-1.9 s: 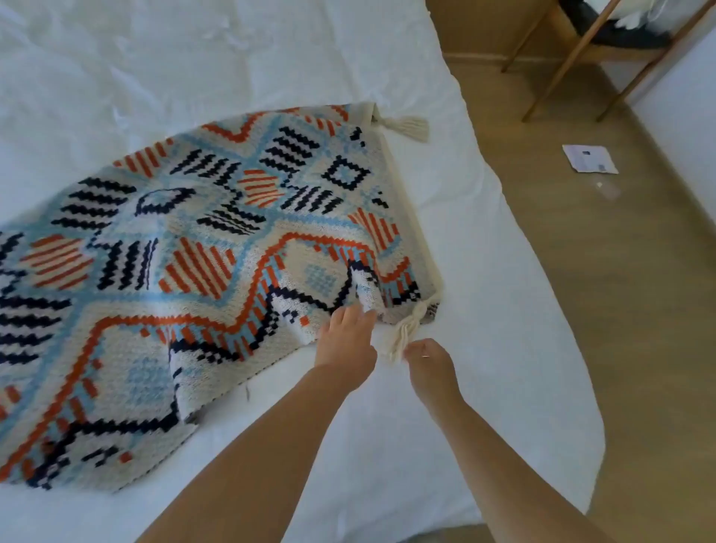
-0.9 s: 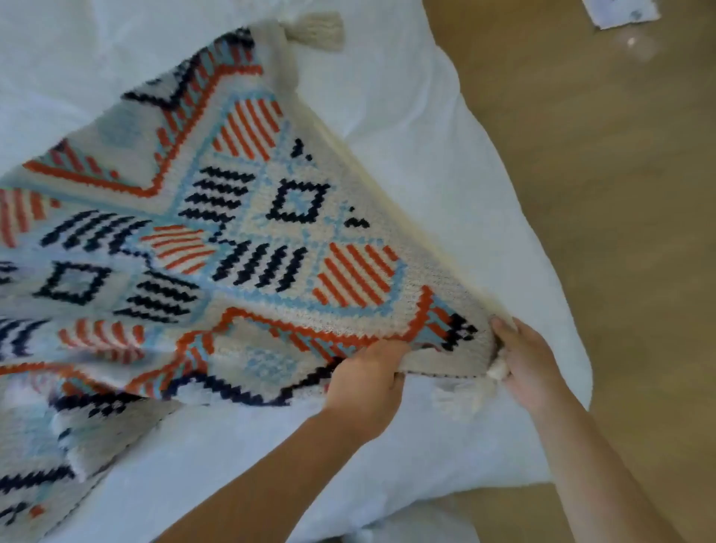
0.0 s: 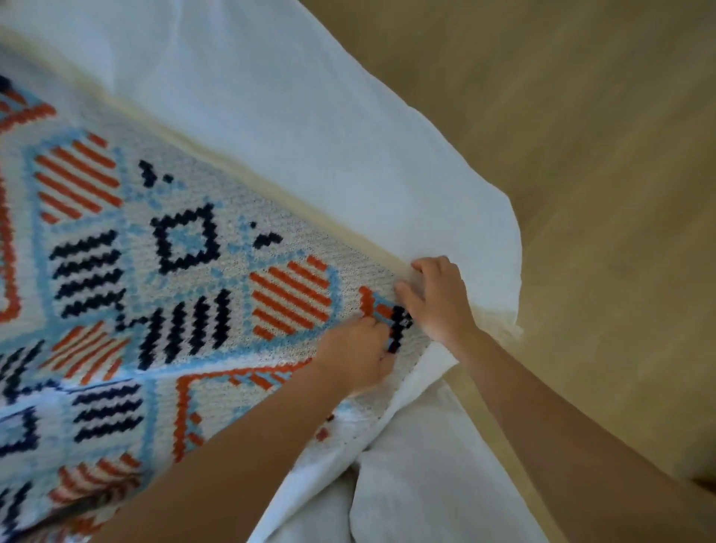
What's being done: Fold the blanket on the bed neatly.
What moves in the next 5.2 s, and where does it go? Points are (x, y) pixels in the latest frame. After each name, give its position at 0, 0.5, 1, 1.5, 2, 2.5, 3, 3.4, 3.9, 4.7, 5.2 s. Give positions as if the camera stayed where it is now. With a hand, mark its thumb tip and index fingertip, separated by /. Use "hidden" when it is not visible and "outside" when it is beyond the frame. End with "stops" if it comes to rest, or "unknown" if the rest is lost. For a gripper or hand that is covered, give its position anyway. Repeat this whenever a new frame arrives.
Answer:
patterned knit blanket with tassels: (134, 325) (85, 348) (138, 270) (128, 235) (83, 265) (129, 247) (42, 324) (51, 370) (3, 444) outside outside
left hand: (397, 346)/(386, 332) (153, 203)/(144, 180) outside (62, 78)/outside (171, 124)/(142, 91) (54, 76)/outside (137, 226)/(100, 207) (281, 398)/(273, 377) outside outside outside
right hand: (401, 281)/(414, 267) (150, 148)/(175, 144) outside/(12, 54) (47, 28)/(80, 37) (154, 69)/(167, 63) (15, 58)/outside (141, 215)/(135, 190) (281, 357)/(271, 333) outside outside outside

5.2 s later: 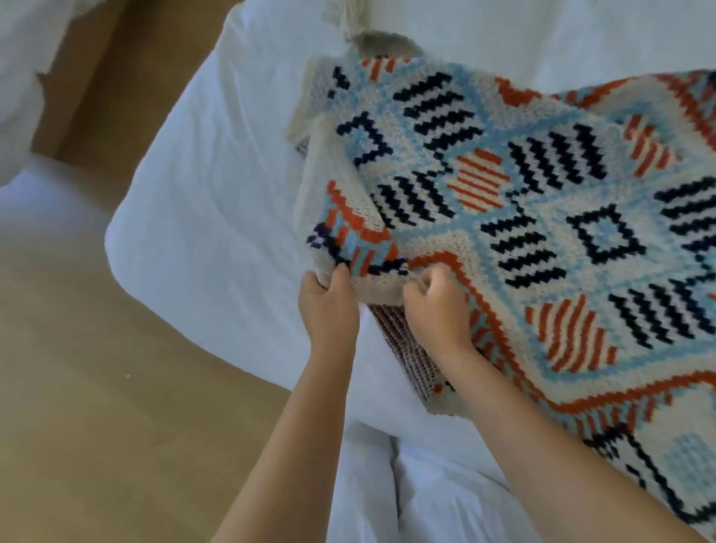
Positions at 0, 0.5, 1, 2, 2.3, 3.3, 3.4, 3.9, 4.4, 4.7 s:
patterned knit blanket with tassels: (548, 235) (495, 223) (404, 203) (372, 198) (392, 196) (452, 172) (477, 154) (422, 118) (413, 137) (392, 146)
left hand: (342, 265)/(338, 282) (291, 297)/(287, 297) (222, 265)/(194, 277) (175, 209)/(167, 221) (213, 203)/(212, 202) outside outside outside (317, 17)/(312, 22) (259, 179)/(244, 182)
right hand: (411, 280)/(412, 291) (289, 259)/(292, 258) (238, 260)/(246, 264) (226, 244)/(238, 230) (237, 220)/(248, 208) outside outside (292, 74)/(323, 79) (266, 99)/(287, 73) (207, 192)/(241, 213)

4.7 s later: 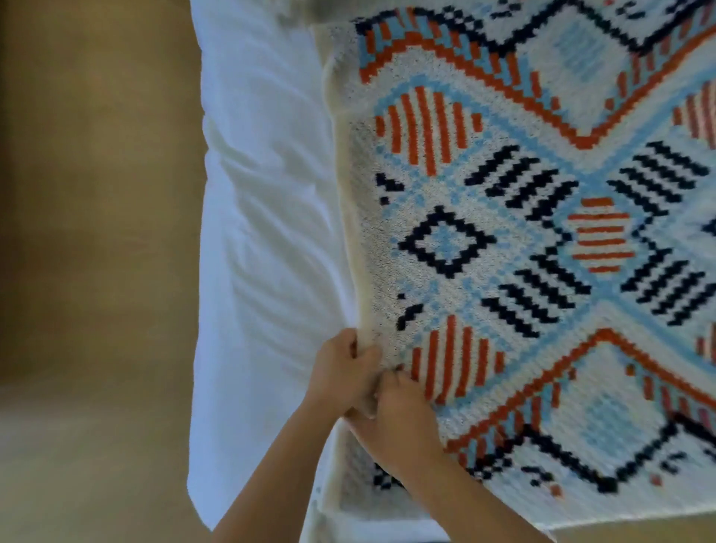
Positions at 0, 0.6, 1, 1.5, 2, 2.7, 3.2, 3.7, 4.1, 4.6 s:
patterned knit blanket with tassels: (582, 246) (586, 289) (638, 299) (638, 291) outside outside outside outside (628, 378) (503, 352)
left hand: (377, 338)/(365, 354) (361, 449)/(346, 463) (369, 478)/(338, 449) (709, 512)/(704, 449) outside outside outside (666, 496)/(659, 472) (480, 519)/(480, 505) outside/(349, 525)
right hand: (340, 400)/(369, 387) (400, 446)/(394, 425) (521, 498)/(509, 472) outside outside outside outside (704, 485)/outside (489, 490)/(536, 522) (370, 500)/(391, 521)

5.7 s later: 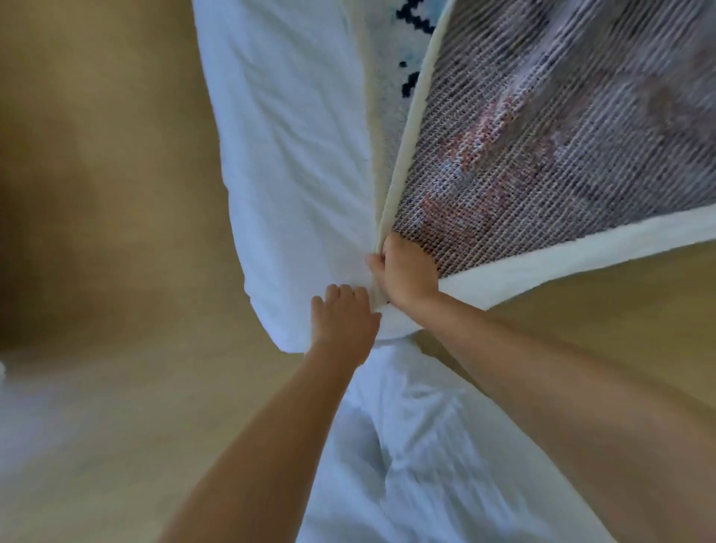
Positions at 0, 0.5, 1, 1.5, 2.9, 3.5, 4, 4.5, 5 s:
patterned knit blanket with tassels: (537, 112) (526, 99) (527, 12) (498, 8) outside outside outside outside outside
left hand: (379, 308)/(356, 292) (346, 128)/(383, 125) (427, 61)/(430, 70) (342, 44)/(357, 57) outside outside outside outside outside
right hand: (371, 249)/(387, 254) (386, 170)/(399, 190) (413, 145)/(422, 153) (374, 158)/(378, 163) outside outside outside outside outside

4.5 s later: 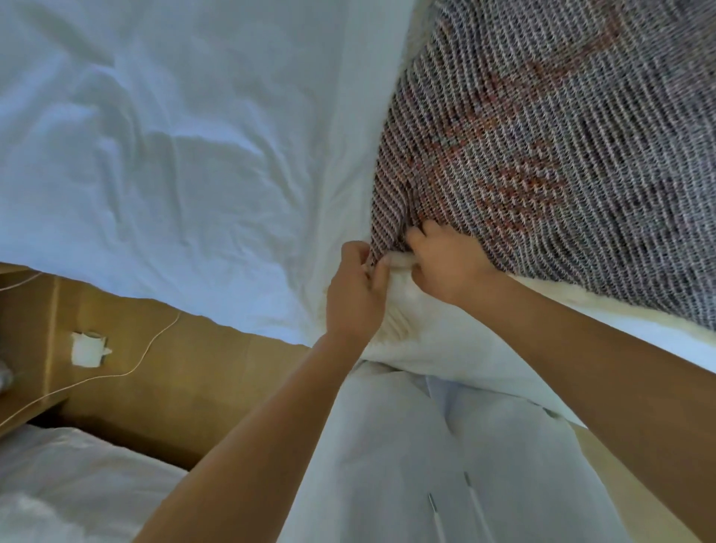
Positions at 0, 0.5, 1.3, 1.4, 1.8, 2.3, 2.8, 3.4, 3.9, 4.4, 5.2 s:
patterned knit blanket with tassels: (571, 134) (569, 137) (535, 132) (539, 130) (548, 134) (611, 105) (655, 57) (544, 112) (533, 96) (595, 93) (593, 66)
left hand: (384, 253)/(372, 251) (374, 273)/(358, 290) (303, 256)/(287, 265) (313, 253)/(302, 261) (304, 245)/(297, 261) (391, 165)/(376, 164) outside outside outside outside (353, 201)/(350, 221)
right hand: (414, 262)/(414, 236) (416, 265)/(418, 250) (374, 272)/(376, 260) (375, 274)/(377, 255) (419, 269)/(424, 245) (404, 181)/(428, 168) outside outside outside (441, 6)/outside (395, 210)/(409, 175)

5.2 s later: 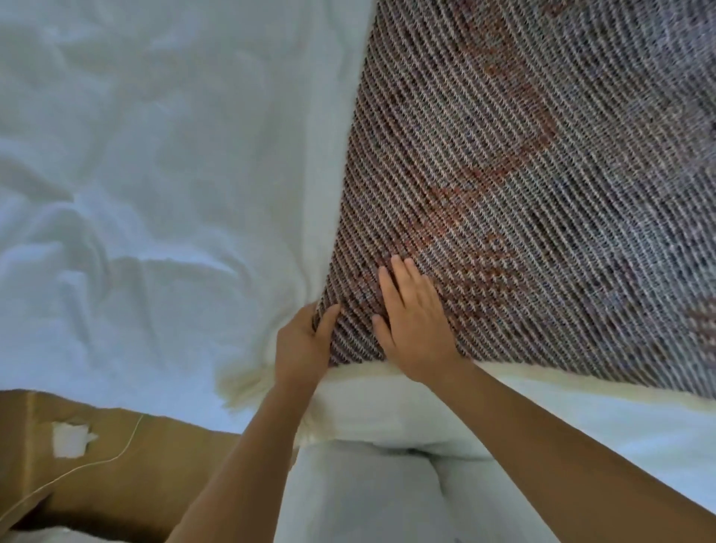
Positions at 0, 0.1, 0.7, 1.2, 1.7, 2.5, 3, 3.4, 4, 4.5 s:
patterned knit blanket with tassels: (548, 168) (547, 187) (602, 197) (678, 215) (690, 209) (593, 169) (523, 145) (487, 147) (460, 177) (471, 159)
left hand: (332, 304)/(331, 323) (327, 306)/(317, 328) (535, 403)/(562, 367) (661, 410)/(667, 376) outside (626, 334)/(623, 338) (376, 318)/(380, 334) (359, 352)/(344, 348) (307, 379)/(303, 380) (310, 362)/(308, 342)
right hand: (376, 311)/(385, 269) (370, 341)/(371, 298) (623, 411)/(624, 350) outside outside (715, 231)/(691, 220) (419, 209)/(429, 223) (344, 251)/(375, 269) (349, 258)/(354, 274) (337, 255)/(343, 271)

